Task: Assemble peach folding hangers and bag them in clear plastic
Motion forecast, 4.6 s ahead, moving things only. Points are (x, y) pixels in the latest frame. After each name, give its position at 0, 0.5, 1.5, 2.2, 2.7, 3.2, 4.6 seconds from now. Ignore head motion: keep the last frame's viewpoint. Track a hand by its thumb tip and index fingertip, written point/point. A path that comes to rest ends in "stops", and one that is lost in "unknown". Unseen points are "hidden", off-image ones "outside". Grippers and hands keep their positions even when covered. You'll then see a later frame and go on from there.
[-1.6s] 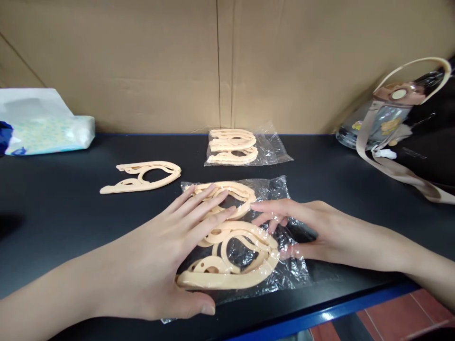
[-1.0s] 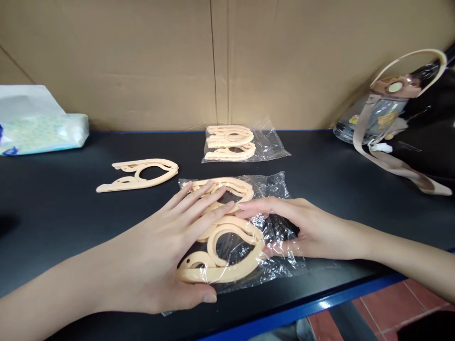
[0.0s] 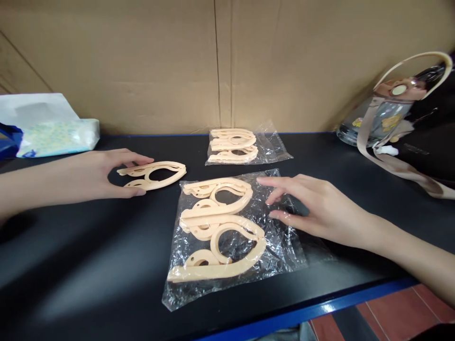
peach folding hanger: (153, 175) (214, 190) (309, 200) (246, 211) (224, 217) (224, 220) (228, 213)
left hand: (147, 186)/(149, 162) (204, 211)/(209, 162) (195, 250)/(205, 183) unknown
right hand: (275, 211)/(257, 183) (272, 229)/(266, 162) (320, 215)/(294, 171) (274, 234)/(254, 179) (268, 219)/(252, 179) (261, 212)/(251, 180) (262, 211)/(251, 170)

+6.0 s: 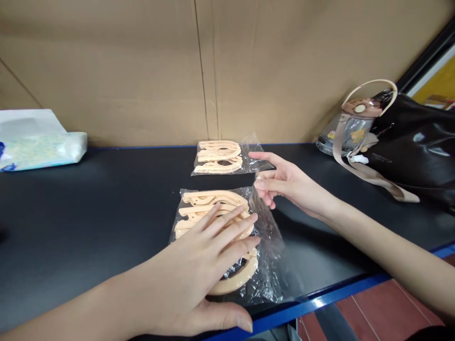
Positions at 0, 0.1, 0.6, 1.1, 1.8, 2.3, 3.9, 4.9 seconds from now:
peach folding hanger: (231, 268) (231, 268) hidden hidden (210, 259) hidden hidden hidden
clear plastic bag: (227, 242) (222, 242) (221, 233) (217, 233) (210, 239) (209, 227) (187, 212) (219, 152)
clear plastic bag: (229, 156) (229, 156) (229, 156) (229, 156) (229, 156) (229, 156) (215, 160) hidden
bunch of peach folding hangers: (215, 234) (214, 234) (214, 224) (212, 227) (207, 234) (207, 222) (184, 207) (216, 149)
bunch of peach folding hangers: (218, 157) (218, 157) (218, 157) (218, 157) (218, 157) (218, 157) (208, 158) hidden
left hand: (252, 333)/(257, 239) (253, 328)/(258, 241) (243, 256)/(259, 254) (239, 279)/(248, 270) (244, 311)/(260, 280) (237, 266)/(252, 242) (208, 231)/(226, 218) (227, 170)/(233, 154)
right hand: (252, 186)/(245, 159) (245, 187)/(241, 162) (236, 204)/(234, 175) (230, 217)/(215, 203) (228, 219)/(218, 200) (261, 157)/(263, 149) (221, 170)/(218, 153) unknown

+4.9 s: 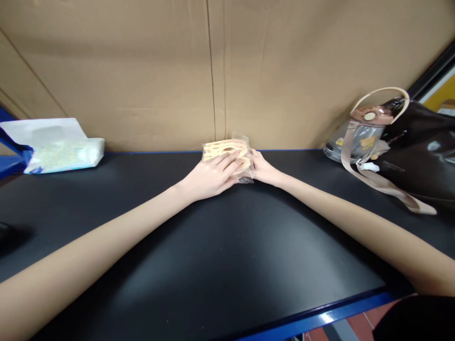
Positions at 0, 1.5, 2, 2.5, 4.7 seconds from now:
left hand: (235, 176)/(241, 160) (203, 218)/(198, 170) (224, 273)/(206, 222) unknown

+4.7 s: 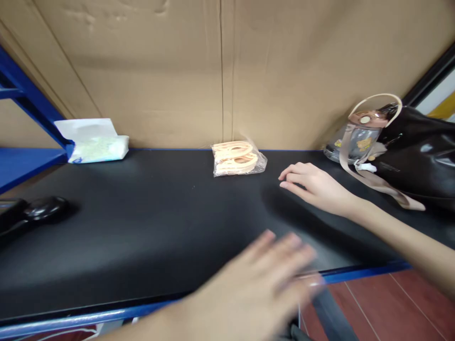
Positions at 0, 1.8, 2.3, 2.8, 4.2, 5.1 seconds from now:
clear plastic bag: (238, 157) (238, 157) (238, 157) (238, 157) (238, 156) (234, 190)
bunch of peach folding hangers: (235, 157) (235, 157) (235, 157) (235, 157) (234, 156) (226, 190)
right hand: (283, 182)/(284, 189) (236, 206)/(227, 191) (235, 205)/(226, 190) (235, 209)/(226, 187) (252, 149)/(253, 146) (260, 168)/(251, 164)

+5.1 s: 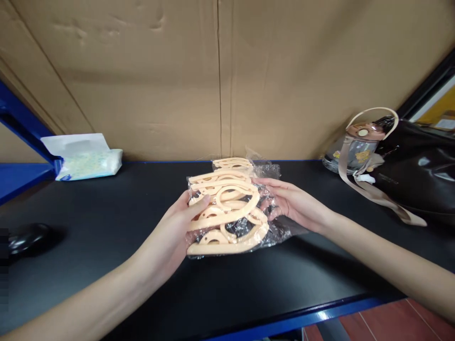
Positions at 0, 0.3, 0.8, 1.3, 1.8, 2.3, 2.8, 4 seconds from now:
peach folding hanger: (225, 206) (224, 233) (238, 244) (241, 241) (229, 242) stops
clear plastic bag: (236, 214) (233, 241) (181, 247) (211, 244) hidden (317, 199) (319, 170) (305, 165)
bunch of peach folding hangers: (227, 214) (226, 240) (241, 245) (246, 241) (246, 238) stops
left hand: (215, 199)/(213, 188) (215, 218)/(213, 203) (171, 220)/(173, 209) unknown
right hand: (262, 190)/(253, 183) (256, 226)/(242, 218) (248, 224)/(247, 216) (252, 215)/(268, 224) (255, 178)/(249, 176) (288, 153)/(288, 155) (282, 159)/(283, 152) (254, 169)/(259, 160)

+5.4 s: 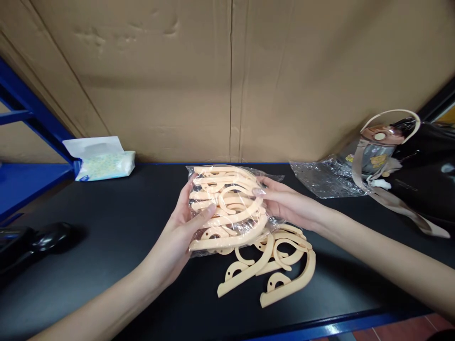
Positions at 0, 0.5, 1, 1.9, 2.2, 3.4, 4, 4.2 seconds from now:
clear plastic bag: (231, 208) (227, 222) (223, 235) (314, 217) (336, 174) (326, 166) stops
bunch of peach folding hangers: (227, 208) (238, 228) stops
peach folding hanger: hidden hidden hidden (237, 203) (237, 203) (233, 202) (253, 143) (253, 149)
right hand: (249, 192)/(246, 183) (255, 211)/(257, 196) (262, 180)/(266, 186) (276, 171)/(280, 176) (302, 152)/(299, 157) (241, 200)/(245, 198) (257, 136)/(254, 134) (249, 147)/(244, 150)

